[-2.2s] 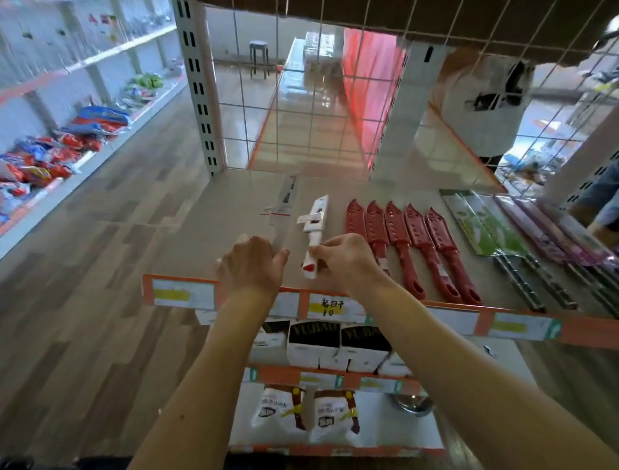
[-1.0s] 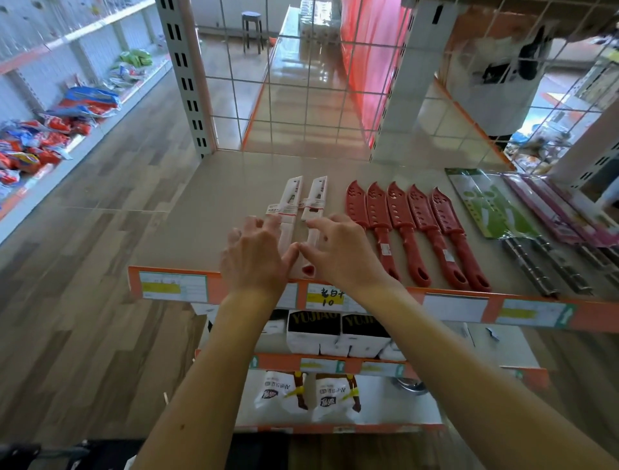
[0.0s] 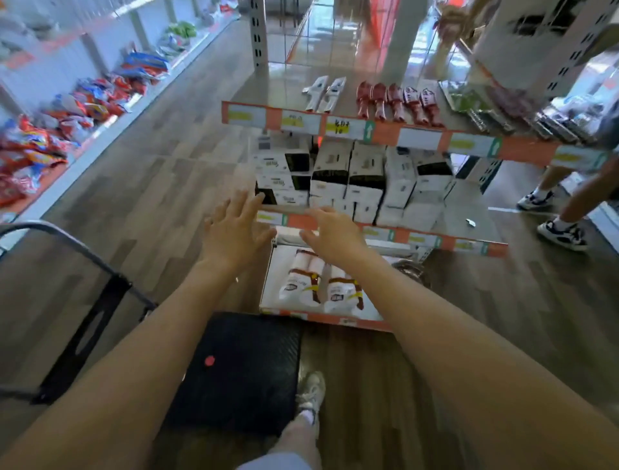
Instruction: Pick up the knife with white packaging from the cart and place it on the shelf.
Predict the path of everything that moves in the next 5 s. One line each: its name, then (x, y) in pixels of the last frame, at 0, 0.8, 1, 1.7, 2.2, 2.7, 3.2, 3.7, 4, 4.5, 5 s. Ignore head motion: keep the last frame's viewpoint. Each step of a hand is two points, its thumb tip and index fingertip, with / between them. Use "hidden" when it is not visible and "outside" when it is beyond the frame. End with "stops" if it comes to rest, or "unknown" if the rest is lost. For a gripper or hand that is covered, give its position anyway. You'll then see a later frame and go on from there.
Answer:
white packaged knife: hidden (174, 352) (174, 352) (174, 352) (176, 352) (182, 321) (177, 228) (167, 138) (219, 95) (271, 68) (285, 75)
white packaged knife: hidden (185, 351) (185, 351) (185, 351) (187, 353) (206, 323) (211, 241) (228, 142) (274, 102) (306, 81) (304, 81)
left hand: (272, 227)/(259, 192) (116, 333)/(112, 306) (118, 344)/(115, 323) (179, 371)/(175, 360) (174, 369)/(173, 369) (184, 343)/(182, 341) (179, 258)/(179, 253) (168, 178)/(167, 182) (218, 133)/(217, 136) (275, 96)/(271, 106) (282, 96)/(279, 104)
right hand: (300, 226)/(305, 209) (153, 338)/(170, 325) (158, 350)/(172, 339) (180, 365)/(190, 367) (186, 369)/(188, 372) (202, 344)/(213, 340) (200, 272)/(210, 270) (212, 178)/(214, 190) (261, 131)/(268, 145) (296, 95)/(306, 104) (295, 94)/(303, 98)

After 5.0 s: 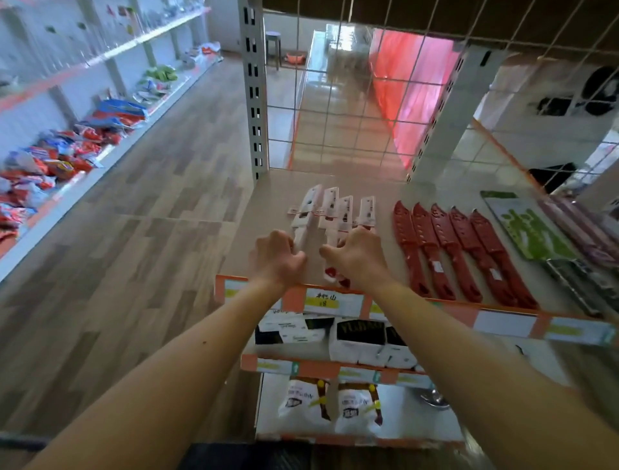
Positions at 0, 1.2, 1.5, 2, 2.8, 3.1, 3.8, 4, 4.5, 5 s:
white packaged knife: (304, 219) (300, 223) (300, 224) (299, 232) stops
white packaged knife: (329, 221) (323, 226) (323, 228) stops
left hand: (302, 249)/(297, 262) (312, 253)/(295, 244) (311, 254)/(292, 242) (288, 255)/(264, 227) outside/(61, 440) outside outside outside outside outside
right hand: (319, 247)/(335, 262) (311, 253)/(326, 259) (311, 255)/(324, 259) (315, 244)/(320, 221) outside/(155, 432) outside outside outside outside outside

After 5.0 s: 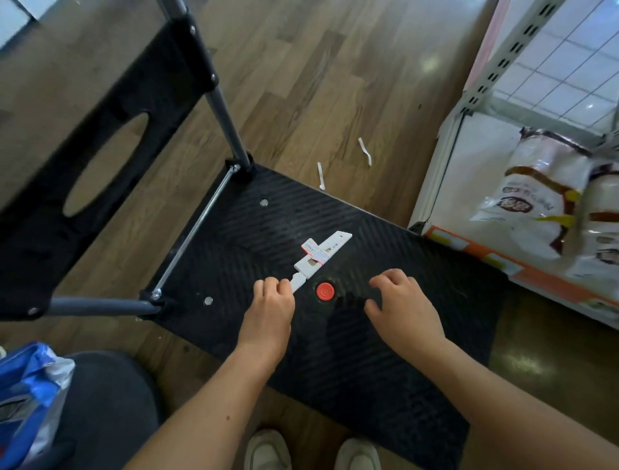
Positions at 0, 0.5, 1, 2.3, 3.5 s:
white packaged knife: (309, 265) outside hidden hidden hidden
left hand: (279, 298)/(287, 277) (417, 98)/(426, 8) unknown
right hand: (366, 290)/(367, 271) outside unknown

